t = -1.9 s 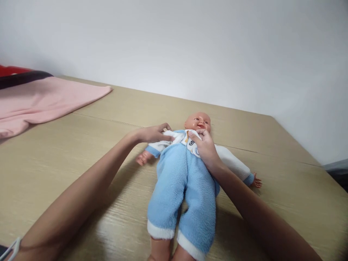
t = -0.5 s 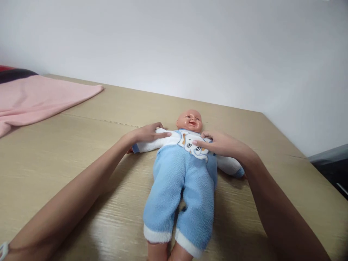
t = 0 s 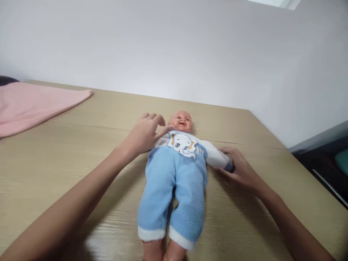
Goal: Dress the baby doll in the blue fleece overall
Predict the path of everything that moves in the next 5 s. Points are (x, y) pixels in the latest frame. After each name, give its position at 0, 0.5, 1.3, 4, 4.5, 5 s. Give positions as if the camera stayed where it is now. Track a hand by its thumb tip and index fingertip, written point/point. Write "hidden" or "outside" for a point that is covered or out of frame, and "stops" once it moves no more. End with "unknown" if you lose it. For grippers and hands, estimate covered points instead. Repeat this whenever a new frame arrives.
baby doll in white top: (176, 161) (176, 162) (178, 164) (178, 159) (178, 160) (182, 166)
blue fleece overall: (174, 178) (173, 179) (174, 182) (176, 181) (176, 182) (179, 184)
left hand: (172, 129)/(165, 128) (205, 146)/(201, 144) (210, 147)/(206, 146) (187, 136)/(189, 135) (192, 136)/(191, 134) (178, 162)/(181, 153)
right hand: (216, 165)/(217, 151) (226, 164)/(234, 153) (205, 162)/(202, 159) (206, 156)/(203, 142) unknown

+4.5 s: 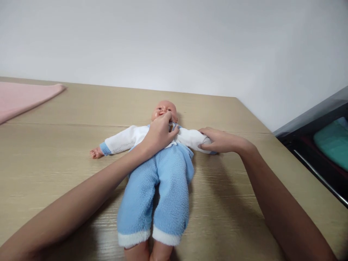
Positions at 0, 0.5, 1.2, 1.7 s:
baby doll in white top: (160, 152) (161, 158) stops
left hand: (176, 126)/(174, 124) (157, 155)/(161, 145) (158, 157)/(163, 149) (193, 149)/(196, 132)

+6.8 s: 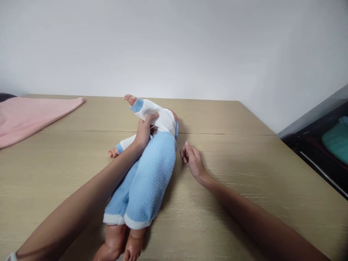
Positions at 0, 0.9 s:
baby doll in white top: (154, 152) (163, 159)
blue fleece overall: (150, 172) (159, 179)
left hand: (158, 113)/(156, 117) (153, 130)/(151, 131)

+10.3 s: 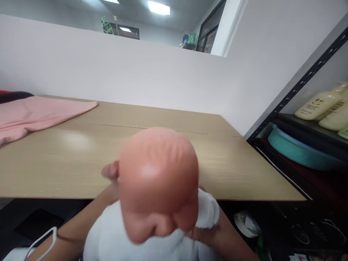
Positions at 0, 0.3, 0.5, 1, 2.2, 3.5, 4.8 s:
baby doll in white top: hidden (162, 200) (163, 176) (164, 163) (166, 146) stops

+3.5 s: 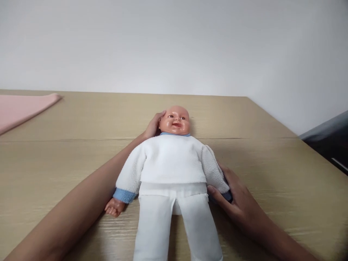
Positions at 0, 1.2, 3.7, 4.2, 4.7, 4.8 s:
baby doll in white top: (173, 178) (173, 178) (177, 258) stops
left hand: (167, 109)/(177, 116) (168, 110)/(178, 117) outside unknown
right hand: (209, 184)/(209, 163) (209, 184)/(210, 164) outside unknown

